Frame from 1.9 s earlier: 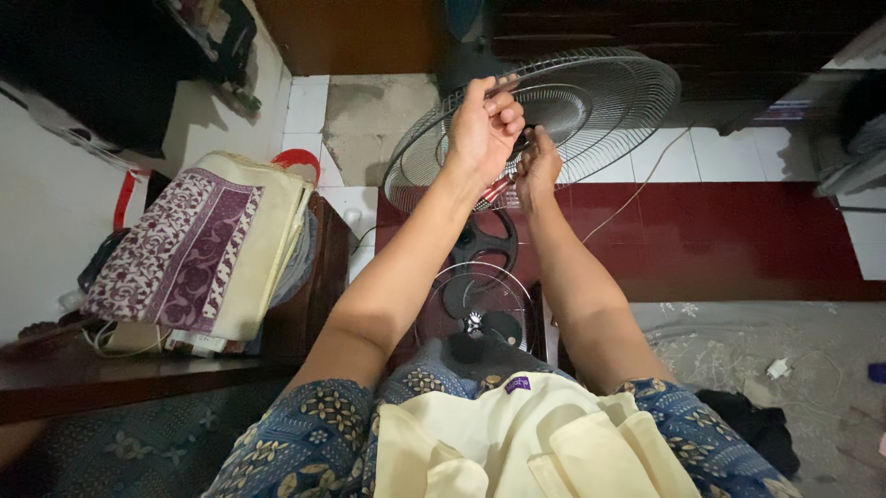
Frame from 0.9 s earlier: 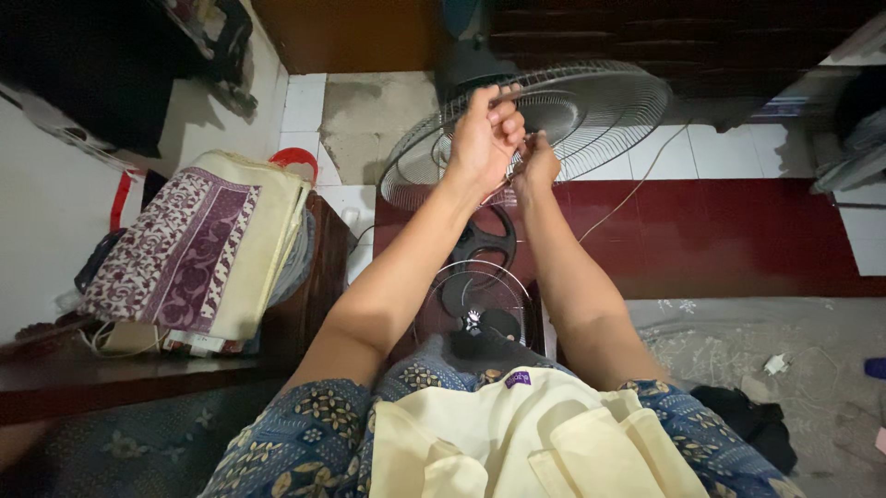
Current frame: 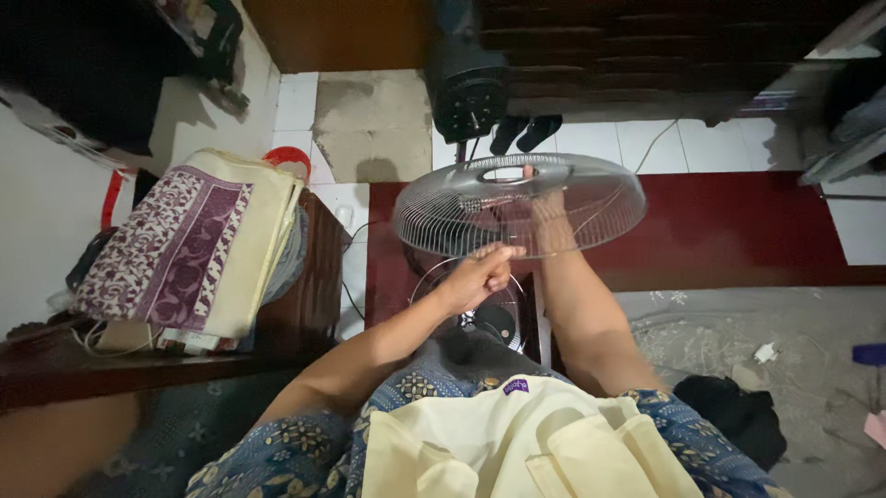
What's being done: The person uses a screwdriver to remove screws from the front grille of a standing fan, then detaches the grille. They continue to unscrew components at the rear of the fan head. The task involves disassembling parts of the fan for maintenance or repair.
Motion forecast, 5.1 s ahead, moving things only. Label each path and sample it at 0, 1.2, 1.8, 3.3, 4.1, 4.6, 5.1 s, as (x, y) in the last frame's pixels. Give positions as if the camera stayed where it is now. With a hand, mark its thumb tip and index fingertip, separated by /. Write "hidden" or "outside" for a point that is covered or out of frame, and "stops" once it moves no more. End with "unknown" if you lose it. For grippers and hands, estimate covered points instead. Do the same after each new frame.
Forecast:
round wire fan grille: (518, 198) (518, 238) (475, 260) (451, 280) (473, 300) (471, 293) (469, 283)
screwdriver with stars-and-stripes handle: hidden (509, 260) (537, 308) (531, 286) hidden hidden hidden
left hand: (506, 250)/(523, 253) (481, 275)/(497, 278) (485, 228)/(486, 235) (463, 264)/(468, 272) (441, 283)/(448, 289) (433, 281)/(442, 287) (436, 276)/(445, 282)
right hand: (544, 159)/(529, 161) (539, 211)/(527, 213) (518, 262)/(523, 268) (485, 284)/(489, 284) (514, 287)/(522, 282) (515, 278)/(526, 284) (526, 270)/(529, 271)

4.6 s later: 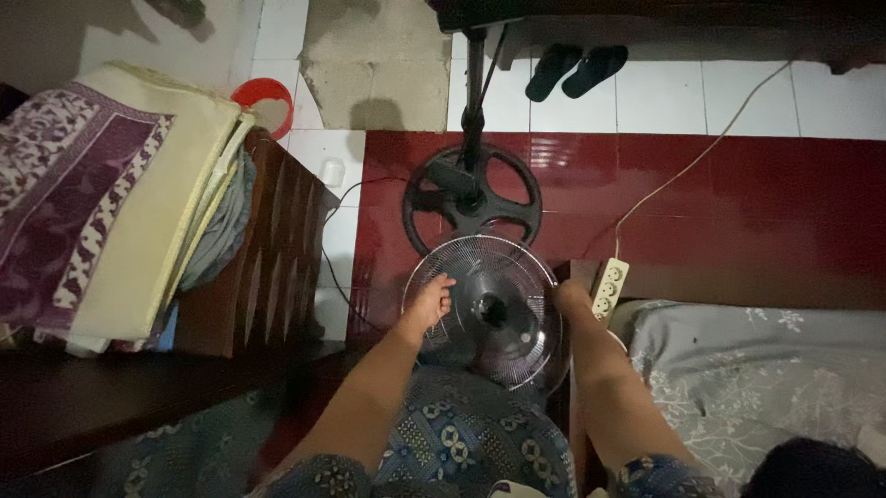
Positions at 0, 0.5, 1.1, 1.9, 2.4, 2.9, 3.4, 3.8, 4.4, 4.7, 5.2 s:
round wire fan grille: (487, 313) (484, 302) (506, 291) stops
screwdriver with stars-and-stripes handle: hidden hidden hidden (572, 304) (573, 298) (575, 279) (579, 262) (584, 263) (611, 269) (628, 277) (689, 311)
left hand: (445, 273)/(456, 281) (450, 268)/(460, 276) (496, 249)/(505, 255) (543, 242)/(557, 248) (537, 244)/(546, 252) (523, 229)/(533, 233) (515, 209)/(528, 215) (516, 195)/(540, 205) (540, 193)/(571, 210) (561, 195)/(584, 216) (603, 224)/(609, 241)
right hand: (548, 281)/(560, 288) (564, 273)/(568, 274) (507, 274)/(515, 273) (514, 267)/(528, 256) (516, 265)/(519, 254) (517, 252)/(520, 241) (517, 237)/(528, 221) (525, 227)/(534, 214) (553, 224)/(563, 215) (575, 230)/(592, 223) (655, 253)/(663, 249)

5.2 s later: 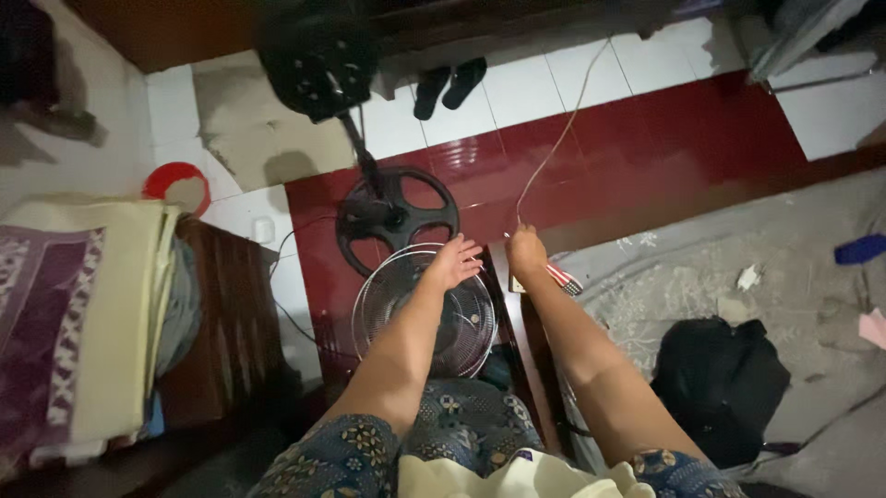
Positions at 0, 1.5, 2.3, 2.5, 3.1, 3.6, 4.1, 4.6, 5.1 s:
screwdriver with stars-and-stripes handle: (558, 275) (610, 312) (584, 299) (540, 285) (374, 236) (311, 200) (291, 194) (295, 215) (289, 217)
left hand: (462, 231)/(477, 240) (537, 260)/(542, 267) (464, 238)/(470, 243) (454, 250)/(456, 241) (374, 229)/(380, 223) (307, 196)/(325, 207) (273, 170)/(290, 173) (263, 166)/(272, 155) (267, 167)/(273, 152)
right hand: (514, 237)/(519, 231) (579, 267)/(584, 267) (545, 250)/(553, 248) (485, 209)/(490, 210) (351, 167)/(369, 168) (293, 222)/(302, 200) (286, 214)/(279, 196) (290, 237)/(284, 220) (299, 230)/(290, 221)

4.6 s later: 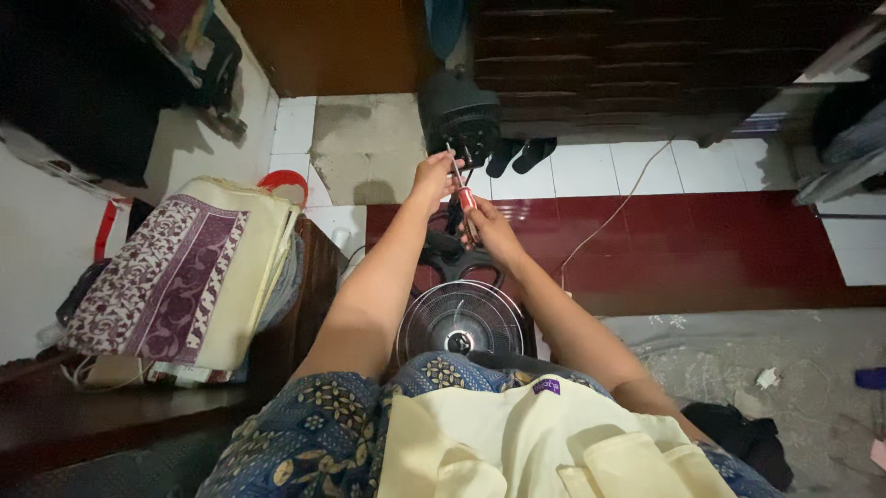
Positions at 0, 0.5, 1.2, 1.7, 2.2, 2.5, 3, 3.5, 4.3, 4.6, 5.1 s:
left hand: (449, 157)/(454, 153) (454, 158)/(458, 149) (457, 149)/(458, 141) (458, 146)/(459, 139) (457, 146)/(461, 146) (456, 144)/(460, 145) (458, 146)/(464, 148) (464, 150)/(469, 158) (463, 155)/(471, 160) (437, 154)/(449, 165) (437, 153)/(439, 161)
right hand: (470, 208)/(463, 197) (481, 204)/(471, 197) (478, 201)/(468, 196) (484, 191)/(464, 194) (473, 192)/(463, 197) (474, 188)/(462, 193) (474, 190)/(471, 193) (487, 186)/(465, 195) (476, 190)/(458, 201) (480, 192)/(464, 200) (483, 191)/(468, 200)

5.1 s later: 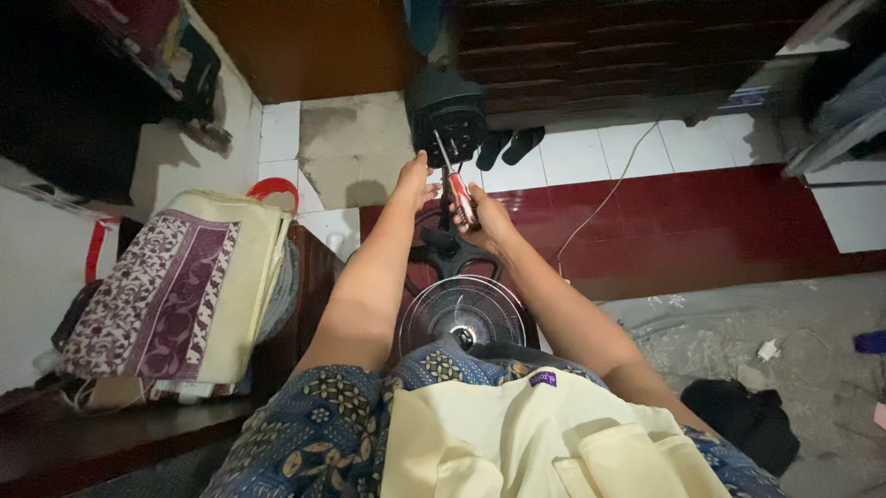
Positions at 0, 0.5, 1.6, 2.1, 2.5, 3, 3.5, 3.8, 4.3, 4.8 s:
left hand: (424, 150)/(427, 158) (451, 140)/(454, 149) (439, 134)/(444, 135) (437, 130)/(443, 138) (438, 131)/(441, 137) (442, 137)/(444, 142) stops

